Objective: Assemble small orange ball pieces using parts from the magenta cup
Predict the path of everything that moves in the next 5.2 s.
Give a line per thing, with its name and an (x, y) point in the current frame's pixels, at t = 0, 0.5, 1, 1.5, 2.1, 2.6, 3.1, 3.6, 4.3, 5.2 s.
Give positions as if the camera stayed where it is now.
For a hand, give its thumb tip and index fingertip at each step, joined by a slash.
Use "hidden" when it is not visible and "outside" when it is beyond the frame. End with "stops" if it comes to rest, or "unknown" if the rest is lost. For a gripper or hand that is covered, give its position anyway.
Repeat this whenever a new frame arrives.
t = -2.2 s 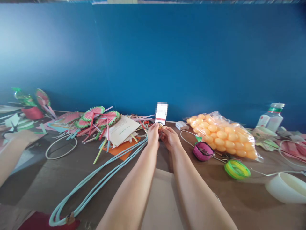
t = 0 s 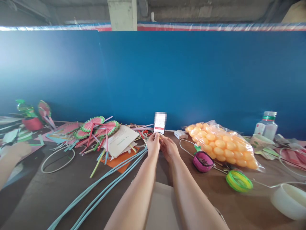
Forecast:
right hand: (161, 135)/(163, 139) (160, 135)/(161, 138) (164, 133)/(164, 135) (158, 139)/(161, 132) stops

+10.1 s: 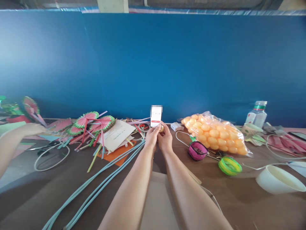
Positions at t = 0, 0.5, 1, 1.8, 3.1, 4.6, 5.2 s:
left hand: (160, 124)/(162, 127) (161, 125)/(162, 127) (161, 125)/(161, 128) (161, 125)/(161, 127) (156, 125)/(160, 126) (154, 126)/(156, 129) (154, 126)/(156, 129)
right hand: (156, 130)/(160, 122) (156, 130)/(160, 122) (156, 131)/(160, 122) (157, 131)/(160, 123) (157, 132)/(158, 124) (198, 148)/(197, 149) (200, 149)/(199, 151)

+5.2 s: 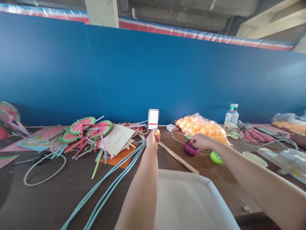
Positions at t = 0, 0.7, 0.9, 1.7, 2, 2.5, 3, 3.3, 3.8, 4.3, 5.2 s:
small dark ring part: (189, 142) (171, 127) (162, 129) (161, 131) (161, 130) (159, 129) stops
left hand: (154, 128)/(156, 131) (154, 128)/(156, 129) (154, 128)/(156, 129) (157, 128)/(159, 129) (159, 128)/(158, 127) stops
right hand: (195, 145)/(194, 147) (172, 125)/(174, 125) (161, 127)/(164, 128) (163, 130)/(164, 129) stops

